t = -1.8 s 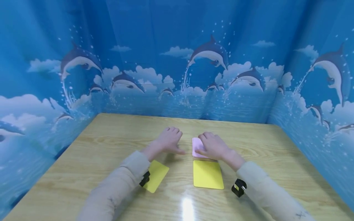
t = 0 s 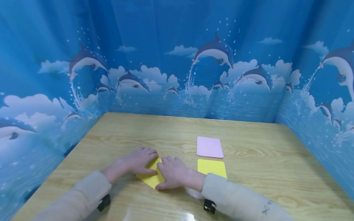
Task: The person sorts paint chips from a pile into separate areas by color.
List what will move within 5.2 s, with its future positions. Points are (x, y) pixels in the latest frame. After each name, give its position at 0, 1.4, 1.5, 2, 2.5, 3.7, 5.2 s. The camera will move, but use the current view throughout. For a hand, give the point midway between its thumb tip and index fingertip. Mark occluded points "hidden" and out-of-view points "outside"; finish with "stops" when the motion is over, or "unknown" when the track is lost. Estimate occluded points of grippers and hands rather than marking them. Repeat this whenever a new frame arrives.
yellow paint chip: (153, 174) (160, 170) (160, 170) (159, 170) (159, 170) (167, 162) (211, 172)
left hand: (157, 164) (153, 170) (153, 170) (153, 170) (154, 170) (160, 165) (201, 176)
right hand: (158, 179) (167, 173) (167, 172) (167, 172) (166, 171) (173, 165) (216, 176)

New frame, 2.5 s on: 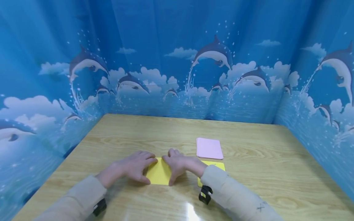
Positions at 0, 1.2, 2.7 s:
yellow paint chip: (159, 171) (167, 163) (211, 173)
left hand: (154, 171) (159, 166) (200, 177)
right hand: (165, 172) (172, 166) (216, 177)

